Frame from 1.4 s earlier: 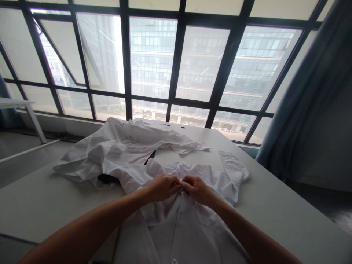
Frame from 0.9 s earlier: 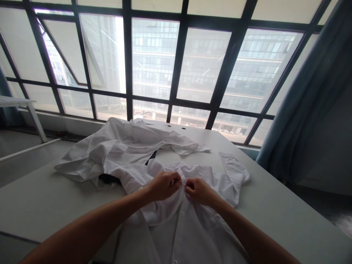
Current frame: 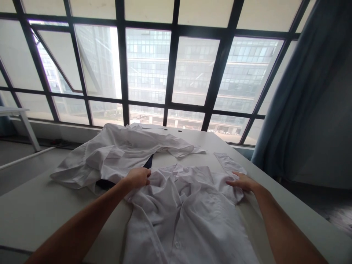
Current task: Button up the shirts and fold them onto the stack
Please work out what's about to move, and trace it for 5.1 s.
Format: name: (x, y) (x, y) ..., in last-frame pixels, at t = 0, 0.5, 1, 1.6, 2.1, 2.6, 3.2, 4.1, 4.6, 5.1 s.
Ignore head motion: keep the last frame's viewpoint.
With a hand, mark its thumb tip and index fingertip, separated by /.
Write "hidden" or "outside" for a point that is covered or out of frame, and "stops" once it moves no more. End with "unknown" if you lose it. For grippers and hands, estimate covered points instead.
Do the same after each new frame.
white button-up shirt: (184, 216) (106, 170) (115, 146) (115, 151) stops
right hand: (227, 182)/(229, 174) (191, 180)/(193, 187) (172, 129)/(176, 120) (187, 170)/(186, 166) (188, 176)/(186, 171) stops

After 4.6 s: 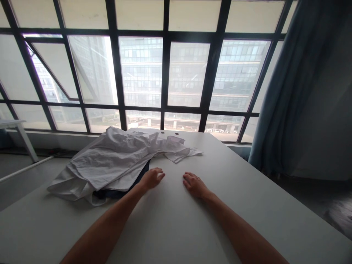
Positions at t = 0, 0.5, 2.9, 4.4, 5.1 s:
white button-up shirt: (111, 159) (111, 157) (177, 199) (177, 199) (173, 187)
left hand: (164, 174)/(164, 172) (130, 169)/(125, 170) (152, 178)/(156, 168) (142, 162)/(141, 162) (141, 139)/(140, 139)
right hand: (184, 181)/(183, 176) (184, 181)/(183, 176) (234, 174)/(235, 171) (223, 167)/(224, 167) (226, 147)/(225, 148)

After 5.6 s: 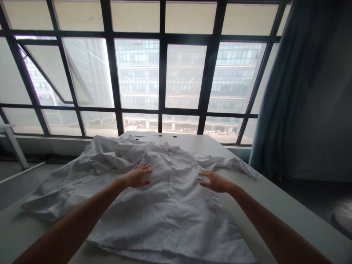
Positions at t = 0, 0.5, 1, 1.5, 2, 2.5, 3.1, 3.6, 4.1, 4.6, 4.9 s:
white button-up shirt: (171, 202) (176, 225) (179, 225) (176, 209) (179, 212) (179, 212) (179, 207) (179, 210) (179, 212) stops
left hand: (149, 183)/(153, 171) (147, 256)/(152, 215) (164, 214)/(160, 210) (172, 185)/(173, 189) (176, 189)/(174, 191) (177, 188)/(175, 192) (176, 185)/(174, 189) stops
right hand: (201, 183)/(200, 175) (219, 237)/(205, 203) (190, 205)/(197, 203) (172, 190)/(179, 191) (178, 187)/(178, 190) (177, 186)/(178, 189) (178, 184)/(179, 188) (178, 182)/(180, 187) (176, 185)/(179, 187) (178, 185)/(178, 188) (179, 185)/(179, 188)

